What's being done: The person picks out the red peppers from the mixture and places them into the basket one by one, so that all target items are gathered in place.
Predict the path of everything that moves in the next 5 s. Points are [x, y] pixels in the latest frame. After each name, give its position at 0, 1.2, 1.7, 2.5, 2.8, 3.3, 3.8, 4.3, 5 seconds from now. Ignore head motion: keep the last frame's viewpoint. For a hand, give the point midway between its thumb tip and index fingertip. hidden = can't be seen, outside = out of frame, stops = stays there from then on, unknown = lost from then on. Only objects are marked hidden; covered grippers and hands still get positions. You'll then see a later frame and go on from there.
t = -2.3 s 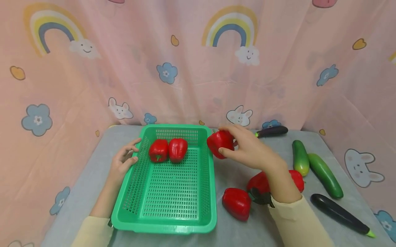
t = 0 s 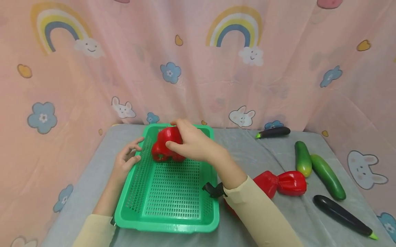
red bell pepper: [170, 141] [152, 157] [153, 164] [154, 170] stops
right hand: [178, 134] [161, 152] [162, 157] [162, 164] [163, 165] [163, 165] [162, 164] [162, 164] [166, 151]

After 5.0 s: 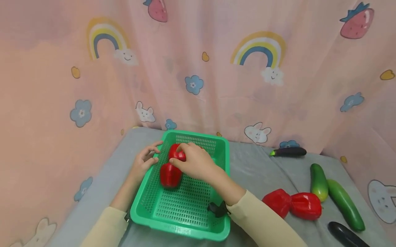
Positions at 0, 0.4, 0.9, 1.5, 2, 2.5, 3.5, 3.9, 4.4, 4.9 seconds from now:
red bell pepper: hidden [251, 219] [251, 219] [251, 219] [255, 220] [256, 226] [255, 227] [254, 227] [255, 221] [258, 215]
right hand: [183, 156] [199, 153] [236, 160] [255, 197] [258, 217] [258, 223] [254, 224] [253, 226] [255, 219] [257, 212]

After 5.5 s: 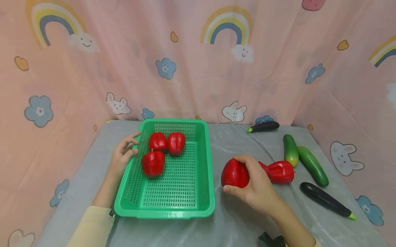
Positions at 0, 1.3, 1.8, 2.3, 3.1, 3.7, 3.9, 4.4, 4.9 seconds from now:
red bell pepper: [235, 175] [208, 154] [193, 152] [185, 151] [174, 156] [174, 161] [173, 162] stops
right hand: [236, 173] [210, 152] [195, 149] [187, 149] [177, 155] [178, 161] [177, 163] [175, 165] [174, 153]

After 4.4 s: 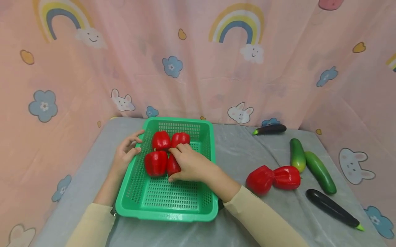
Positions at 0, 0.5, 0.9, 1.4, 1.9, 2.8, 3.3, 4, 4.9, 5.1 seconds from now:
right hand: [178, 165] [178, 153] [185, 147] [202, 151] [215, 158] [236, 165] [252, 167] [261, 175] stops

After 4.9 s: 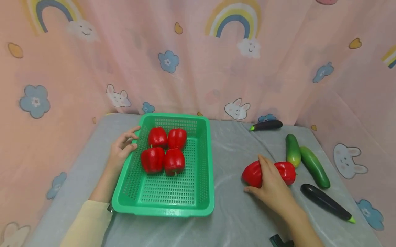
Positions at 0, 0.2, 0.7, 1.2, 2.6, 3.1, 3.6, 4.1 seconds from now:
red bell pepper: [254, 174] [254, 173] [249, 166] [248, 165] [234, 156] [220, 153] [198, 154] [183, 147]
right hand: [258, 173] [258, 172] [255, 166] [253, 164] [238, 155] [224, 151] [204, 151] [192, 144]

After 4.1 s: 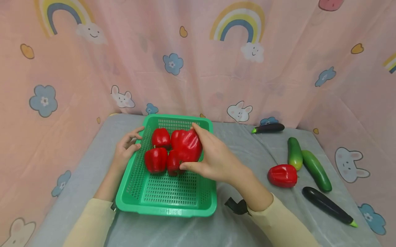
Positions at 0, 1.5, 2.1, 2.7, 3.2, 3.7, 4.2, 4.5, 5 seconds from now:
red bell pepper: [188, 147] [155, 155] [148, 173] [143, 185] [143, 186] [145, 187] stops
right hand: [194, 145] [160, 155] [154, 173] [149, 183] [148, 186] [149, 187] [152, 184] stops

